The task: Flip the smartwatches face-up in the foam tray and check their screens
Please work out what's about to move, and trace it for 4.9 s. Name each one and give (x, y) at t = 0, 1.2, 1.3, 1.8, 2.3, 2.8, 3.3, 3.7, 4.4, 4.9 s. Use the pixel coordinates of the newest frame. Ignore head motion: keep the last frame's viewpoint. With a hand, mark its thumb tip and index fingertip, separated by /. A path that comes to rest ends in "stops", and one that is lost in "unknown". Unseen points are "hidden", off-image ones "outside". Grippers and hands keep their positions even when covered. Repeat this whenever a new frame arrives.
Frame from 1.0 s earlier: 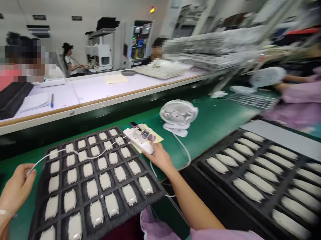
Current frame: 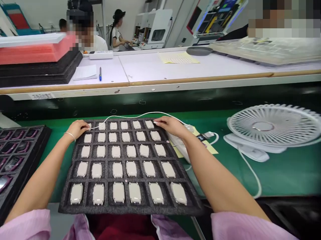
white charging cable: (133, 117) (100, 119) (102, 119) (104, 119) (129, 117) (131, 117) (128, 114) (131, 114) (134, 115) (134, 116)
white charging cable: (189, 168) hidden hidden hidden hidden hidden hidden hidden (206, 174) (205, 172)
left hand: (88, 129)/(88, 130) (91, 121)/(91, 125) (92, 121)/(91, 124) (92, 121)/(91, 125) (93, 120)/(91, 121) (103, 129)/(105, 125) (103, 122)/(104, 123) (103, 121)/(104, 123) (103, 121)/(103, 124) (104, 120)/(104, 120)
right hand: (155, 123)/(150, 123) (146, 118)/(145, 122) (147, 119)/(146, 123) (148, 119)/(148, 125) (141, 122)/(138, 124) (139, 128)/(134, 124) (134, 119)/(133, 123) (135, 119)/(135, 124) (124, 128)/(121, 127) (125, 121)/(122, 123)

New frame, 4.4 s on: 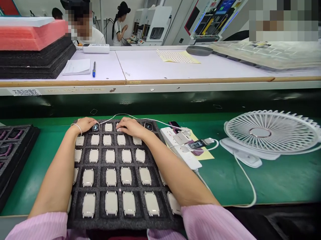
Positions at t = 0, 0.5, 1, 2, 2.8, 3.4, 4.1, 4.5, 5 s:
white charging cable: (130, 115) (130, 116) (130, 117) (133, 113) (138, 116) (124, 122) (127, 121) (129, 121) (126, 121)
white charging cable: (205, 183) (203, 181) (201, 178) (172, 150) (193, 188) (193, 189) (191, 187) hidden hidden
left hand: (97, 122)/(97, 124) (98, 120)/(98, 121) (109, 131)/(110, 128) (107, 121)/(107, 125) (107, 117)/(108, 120) (81, 143)/(81, 144) (81, 135)/(81, 134) (82, 135)/(83, 136) (84, 135)/(83, 138)
right hand: (120, 129)/(116, 128) (121, 123)/(118, 124) (119, 124)/(116, 125) (122, 118)/(118, 119) (157, 141)/(150, 140) (151, 136)/(149, 137) (150, 132)/(148, 137) (153, 131)/(147, 132) (139, 143)/(134, 140)

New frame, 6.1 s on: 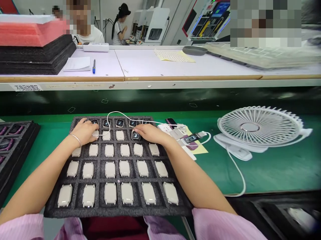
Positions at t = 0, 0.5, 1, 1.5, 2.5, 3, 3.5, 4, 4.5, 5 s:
white charging cable: (125, 116) (129, 116) (127, 116) (128, 116) (128, 115) (127, 116) (129, 115) (133, 115) stops
white charging cable: hidden hidden hidden hidden (171, 147) (172, 146) (173, 146) (193, 194) (194, 194) (193, 188)
left hand: (95, 137)/(96, 131) (98, 129)/(96, 134) (96, 130)/(96, 134) (96, 130)/(97, 134) (96, 130)/(97, 135) (98, 131)/(95, 134) (108, 140)/(109, 139) (107, 128)/(106, 129) (108, 129)/(108, 132) (108, 129)/(108, 132)
right hand: (135, 129)/(132, 135) (121, 137)/(117, 137) (123, 130)/(118, 131) (118, 131)/(114, 133) (121, 129)/(116, 132) (119, 130)/(118, 135) (125, 127)/(120, 128) (160, 150)/(155, 152) (157, 143)/(152, 143) (153, 142)/(151, 147)

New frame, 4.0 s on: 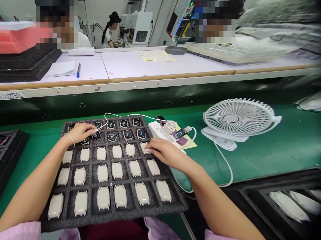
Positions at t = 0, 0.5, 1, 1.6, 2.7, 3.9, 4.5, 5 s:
white charging cable: (123, 116) (125, 116) (125, 115) (124, 115) (127, 116) (112, 127) stops
white charging cable: (185, 190) (185, 190) (184, 184) (185, 183) (184, 185) (170, 151) (163, 140) hidden
smartwatch: (67, 157) (67, 157) (67, 157) (67, 157) (67, 157) (66, 149) (66, 158) (65, 159)
left hand: (98, 131)/(98, 132) (99, 132)/(100, 135) (99, 132)/(100, 135) (100, 132)/(100, 134) (101, 134)/(99, 137) (67, 149)/(68, 148) (71, 156)/(72, 156) (62, 163)/(73, 151)
right hand: (151, 148)/(146, 151) (147, 142)/(143, 142) (143, 141)/(143, 146) (144, 144)/(142, 145) (144, 142)/(143, 147) (131, 153)/(128, 149) (127, 149)/(125, 147) (128, 145)/(128, 149)

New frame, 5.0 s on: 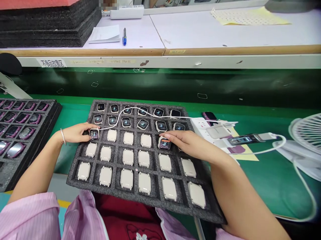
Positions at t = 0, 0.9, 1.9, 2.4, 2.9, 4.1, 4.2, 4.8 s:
white charging cable: (143, 111) (150, 113) (145, 113) (147, 110) (148, 110) (147, 107) stops
white charging cable: hidden hidden (214, 141) (222, 148) (225, 155) (236, 157) (229, 157) (219, 151)
left hand: (89, 137)/(99, 129) (99, 126)/(100, 128) (97, 125)/(97, 125) (112, 138)/(114, 136) (114, 127)/(112, 132) stops
right hand: (163, 135)/(158, 139) (166, 132)/(159, 136) (145, 133)/(141, 133) (144, 134)/(138, 137) (149, 143)/(142, 139) (151, 134)/(147, 136) (153, 132)/(148, 132) (132, 142)/(129, 138)

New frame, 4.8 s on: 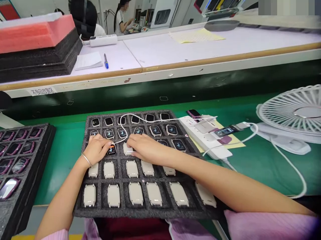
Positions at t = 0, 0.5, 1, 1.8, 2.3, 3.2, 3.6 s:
white charging cable: (138, 117) (139, 117) (139, 118) (144, 122) (139, 134) stops
white charging cable: (212, 149) (211, 146) (215, 150) (219, 154) (239, 187) (228, 185) (227, 184)
smartwatch: (128, 149) (129, 142) (129, 149) stops
left hand: (111, 142)/(111, 149) (111, 142)/(109, 149) (111, 141)/(108, 149) (101, 137)/(100, 139) (96, 175)/(95, 172) (94, 165)/(95, 168) (93, 161)/(95, 165)
right hand: (133, 153)/(129, 150) (134, 142)/(125, 138) (125, 143)/(124, 148) (130, 137)/(127, 140) (243, 169)/(231, 168) (197, 162)/(185, 160) (189, 160)/(178, 157)

